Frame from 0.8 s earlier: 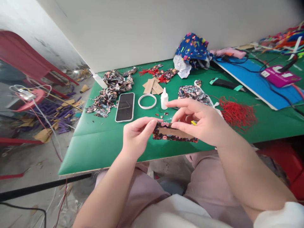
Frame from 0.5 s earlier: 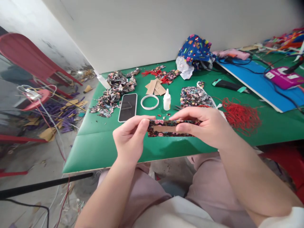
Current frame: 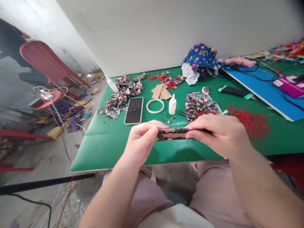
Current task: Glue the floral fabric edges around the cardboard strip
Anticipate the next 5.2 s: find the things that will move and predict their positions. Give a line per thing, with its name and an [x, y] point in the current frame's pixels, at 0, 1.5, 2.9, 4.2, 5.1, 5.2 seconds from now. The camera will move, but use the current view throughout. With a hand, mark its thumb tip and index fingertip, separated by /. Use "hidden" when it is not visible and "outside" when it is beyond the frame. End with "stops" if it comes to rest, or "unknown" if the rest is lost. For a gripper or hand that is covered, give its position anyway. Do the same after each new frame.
left hand: [157, 129]/[163, 130] [158, 126]/[163, 126] [157, 122]/[162, 123] [160, 122]/[165, 124] [158, 121]/[163, 129] [155, 120]/[162, 128]
right hand: [185, 134]/[184, 134] [184, 129]/[183, 131] [182, 125]/[182, 128] [180, 124]/[181, 127] [178, 126]/[178, 129] [178, 126]/[177, 129]

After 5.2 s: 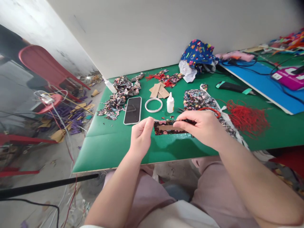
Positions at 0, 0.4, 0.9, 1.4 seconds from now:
left hand: [152, 118]/[160, 126] [151, 117]/[159, 124] [135, 107]/[134, 102] [127, 112]/[133, 115]

